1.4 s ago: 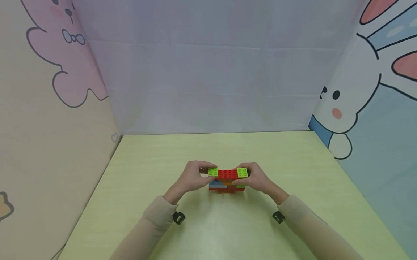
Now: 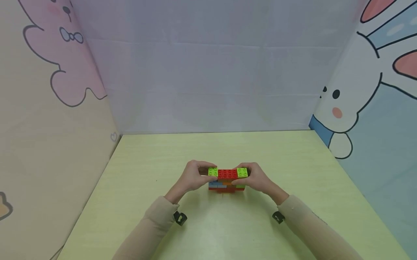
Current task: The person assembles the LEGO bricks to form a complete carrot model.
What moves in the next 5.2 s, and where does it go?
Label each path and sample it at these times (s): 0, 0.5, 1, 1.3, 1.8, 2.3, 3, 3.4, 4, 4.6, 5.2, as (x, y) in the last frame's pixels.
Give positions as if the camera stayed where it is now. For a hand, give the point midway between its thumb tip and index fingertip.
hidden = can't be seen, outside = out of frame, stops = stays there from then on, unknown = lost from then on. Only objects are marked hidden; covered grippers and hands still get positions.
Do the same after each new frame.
small lime green LEGO brick: (213, 172) (213, 173) (213, 173) (214, 174) (214, 171) (214, 169) (213, 170) (214, 169) (214, 167) (213, 153) (213, 153)
multicolored LEGO carrot model: (227, 181) (227, 181) (228, 180) (228, 181) (228, 179) (229, 177) (228, 177) (228, 177) (228, 176) (227, 169) (225, 166)
left hand: (216, 173) (216, 173) (217, 173) (218, 175) (218, 174) (220, 172) (219, 177) (218, 177) (215, 177) (214, 167) (212, 164)
right hand: (231, 177) (231, 177) (232, 177) (232, 178) (232, 177) (232, 175) (231, 177) (233, 178) (234, 176) (237, 168) (235, 166)

